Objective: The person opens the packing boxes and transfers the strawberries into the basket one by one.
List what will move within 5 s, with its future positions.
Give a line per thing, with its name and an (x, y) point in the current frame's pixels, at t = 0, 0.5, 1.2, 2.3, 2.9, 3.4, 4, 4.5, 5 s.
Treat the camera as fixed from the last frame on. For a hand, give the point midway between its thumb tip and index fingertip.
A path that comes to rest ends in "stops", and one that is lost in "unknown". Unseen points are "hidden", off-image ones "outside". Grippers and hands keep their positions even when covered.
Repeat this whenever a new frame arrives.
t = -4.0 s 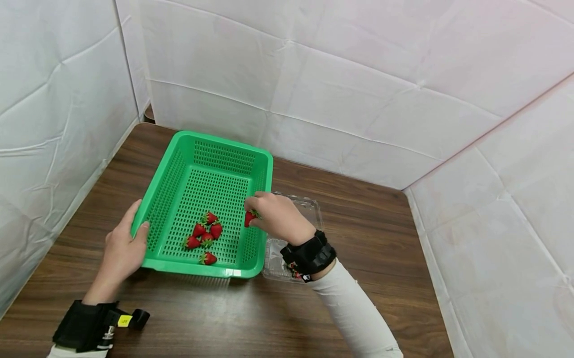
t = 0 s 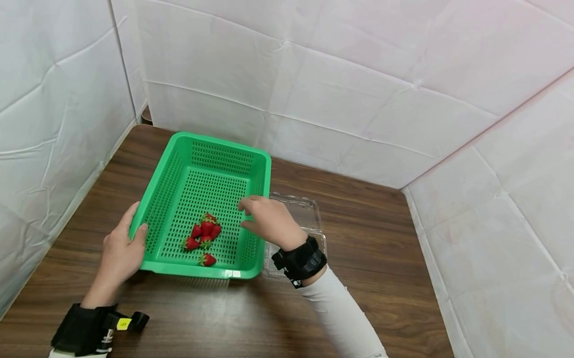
red strawberry: hidden (294, 256) (294, 256) (294, 254) (294, 254) (295, 251) (280, 241) (261, 230) (233, 225)
right hand: (244, 218) (269, 222) (288, 240) (297, 250) (297, 250) (296, 251) (282, 243) (262, 232) (236, 228)

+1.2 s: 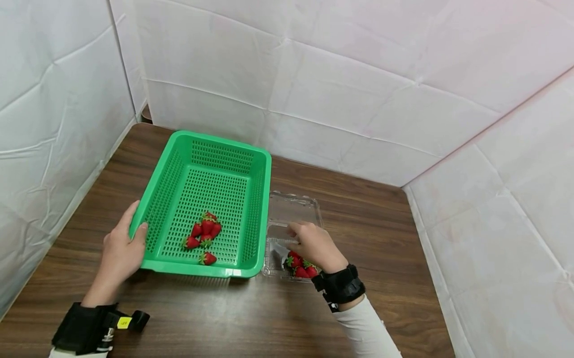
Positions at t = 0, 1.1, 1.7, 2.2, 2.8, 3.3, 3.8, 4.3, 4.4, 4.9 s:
red strawberry: (294, 255) (295, 253) (295, 252) (296, 250) (280, 240) (261, 229) (233, 224) (213, 228) (210, 229) (194, 239)
right hand: (288, 239) (298, 249) (297, 249) (296, 249) (282, 242) (262, 231) (237, 226) (220, 230) (218, 232) (207, 243)

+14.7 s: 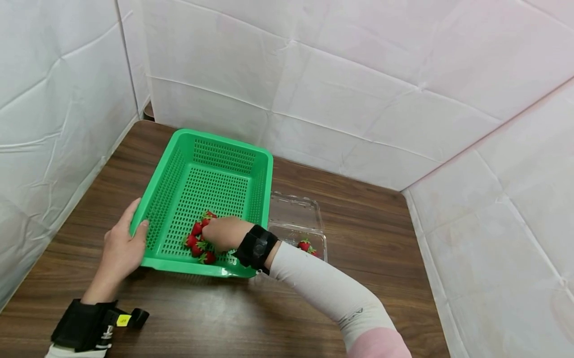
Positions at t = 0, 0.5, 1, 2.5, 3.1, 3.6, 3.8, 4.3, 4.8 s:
red strawberry: (313, 253) (313, 253) (313, 253) (313, 253) (313, 253) (311, 254) (311, 254) (310, 249) (299, 242)
right hand: (224, 244) (223, 242) (237, 230) (307, 255) (313, 253) (315, 252) (313, 253) (308, 247) (297, 239)

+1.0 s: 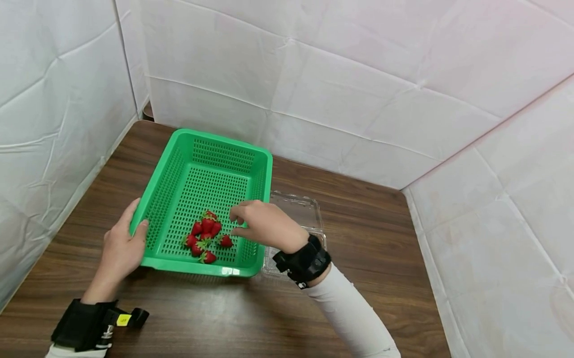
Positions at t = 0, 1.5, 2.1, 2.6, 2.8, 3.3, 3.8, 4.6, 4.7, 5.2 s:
red strawberry: (312, 252) (312, 252) (312, 252) (311, 253) (311, 253) (310, 248) (298, 241) (263, 224) (259, 223) (237, 225)
right hand: (236, 229) (307, 254) (313, 252) (315, 251) (313, 252) (308, 246) (296, 238) (263, 224) (259, 224) (238, 227)

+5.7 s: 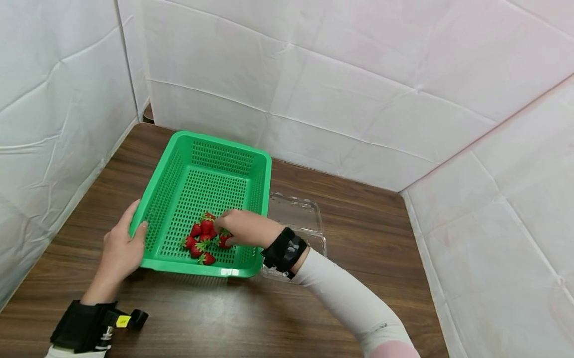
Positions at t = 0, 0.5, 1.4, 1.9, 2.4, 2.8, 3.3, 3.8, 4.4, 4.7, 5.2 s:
red strawberry: (224, 237) (221, 247) (214, 256) stops
right hand: (228, 239) (230, 248) (216, 246) (219, 247) (234, 239) (259, 238) (287, 241) (302, 257) (296, 264) (294, 263) (294, 260)

